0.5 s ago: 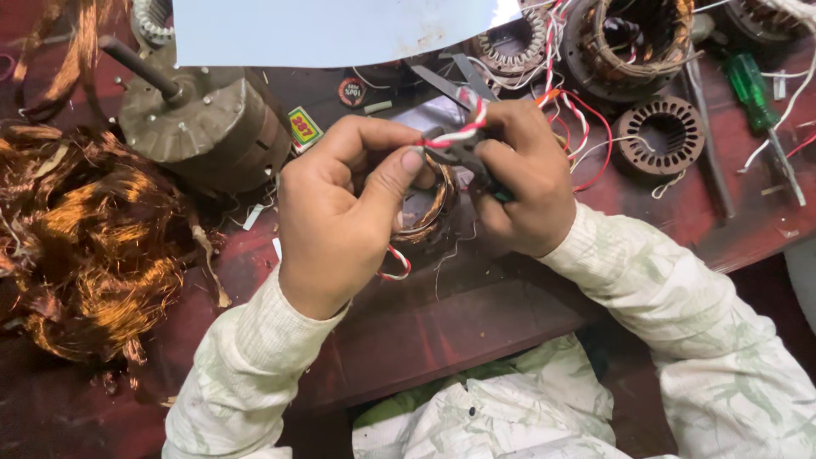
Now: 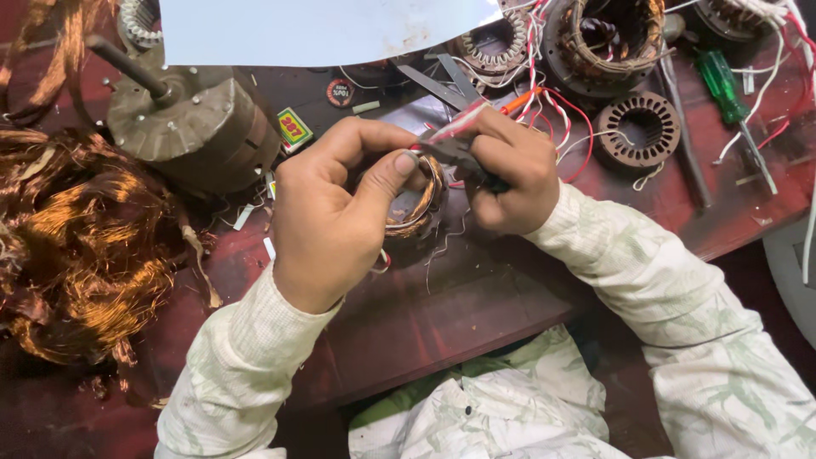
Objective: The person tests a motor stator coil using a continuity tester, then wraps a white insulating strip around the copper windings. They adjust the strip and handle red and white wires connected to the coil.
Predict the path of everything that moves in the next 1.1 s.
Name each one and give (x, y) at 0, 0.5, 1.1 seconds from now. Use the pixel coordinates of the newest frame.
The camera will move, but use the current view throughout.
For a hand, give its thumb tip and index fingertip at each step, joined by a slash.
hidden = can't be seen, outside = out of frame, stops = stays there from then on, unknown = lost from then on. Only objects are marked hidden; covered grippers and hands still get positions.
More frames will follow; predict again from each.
twisted red and white lead wires: (384, 260) (344, 265) (315, 232)
dark-handled wire cutters: (467, 162) (460, 154) (423, 218)
short red and white wire offcut: (459, 122) (471, 141) hidden
left hand: (408, 157)/(415, 150) (262, 132)/(289, 128) (183, 128)/(205, 115)
right hand: (478, 172)/(470, 160) (468, 155)/(463, 153) (431, 177)/(431, 183)

